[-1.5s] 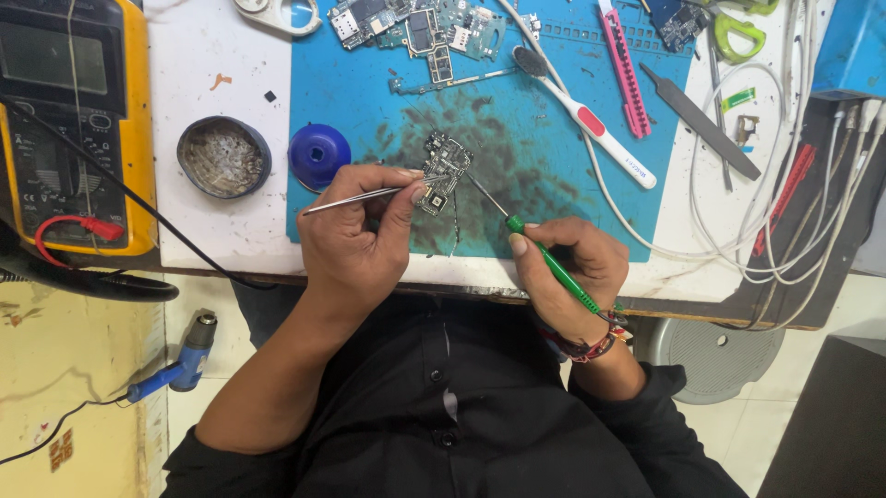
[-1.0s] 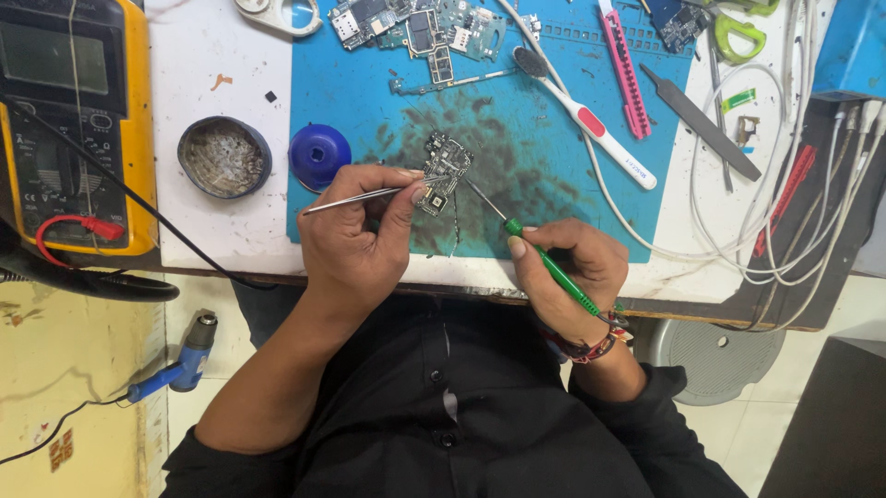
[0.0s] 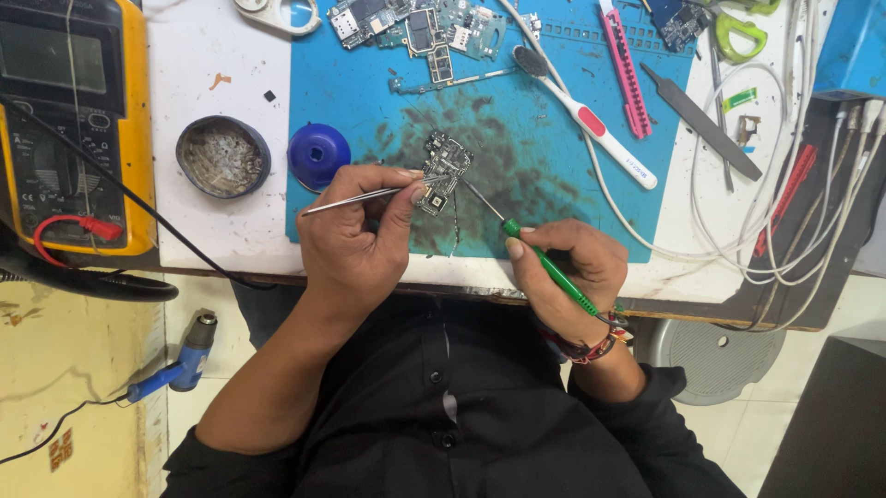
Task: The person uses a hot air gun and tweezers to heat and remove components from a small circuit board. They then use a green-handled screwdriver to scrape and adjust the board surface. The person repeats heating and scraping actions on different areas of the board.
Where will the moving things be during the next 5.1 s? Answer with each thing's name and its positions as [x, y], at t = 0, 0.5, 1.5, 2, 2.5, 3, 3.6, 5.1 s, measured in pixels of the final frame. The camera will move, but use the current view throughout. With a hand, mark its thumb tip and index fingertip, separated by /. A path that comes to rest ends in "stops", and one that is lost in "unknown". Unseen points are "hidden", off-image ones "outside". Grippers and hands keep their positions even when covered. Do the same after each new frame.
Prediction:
small circuit board: [442, 170] [442, 171] [442, 171] [442, 170] [444, 167] [430, 179] [426, 185] [434, 165]
metal tweezers: [370, 195] [369, 196] [369, 194] [369, 195] [364, 191] [311, 194] [273, 215] [332, 204]
green-handled screwdriver: [530, 246] [531, 245] [530, 245] [530, 248] [542, 238] [514, 249] [468, 191] [513, 222]
left hand: [419, 186]/[403, 177] [419, 186]/[403, 177] [419, 186]/[403, 178] [419, 186]/[403, 178] [415, 187]/[396, 174] [355, 192]/[333, 173] [305, 206]/[282, 191] [377, 193]/[362, 185]
right hand: [517, 240]/[528, 237] [517, 238]/[528, 235] [517, 239]/[528, 237] [518, 239]/[529, 236] [534, 234]/[541, 219] [463, 240]/[489, 206] [408, 219]/[449, 165] [495, 214]/[495, 179]

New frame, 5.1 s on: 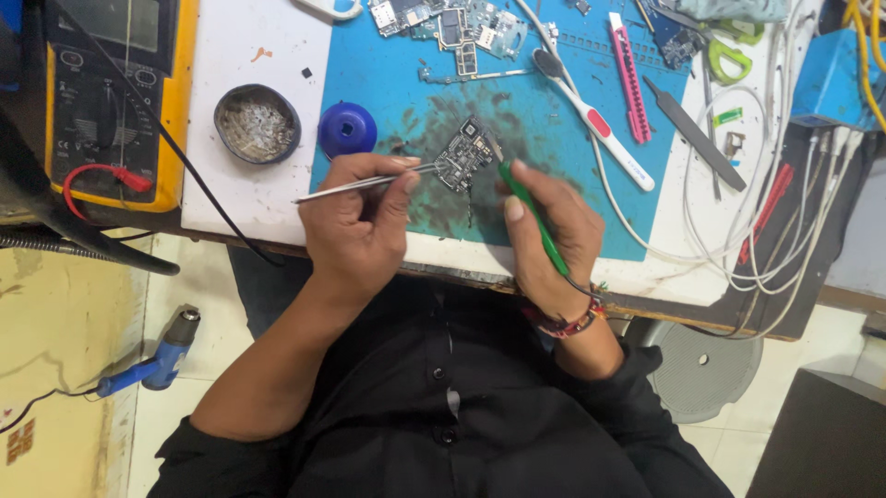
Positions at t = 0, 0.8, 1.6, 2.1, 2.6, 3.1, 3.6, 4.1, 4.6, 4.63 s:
metal tweezers: [367, 183] [382, 190] stops
green-handled screwdriver: [532, 210] [520, 227] stops
right hand: [515, 203]/[518, 169] [500, 218]/[512, 211] stops

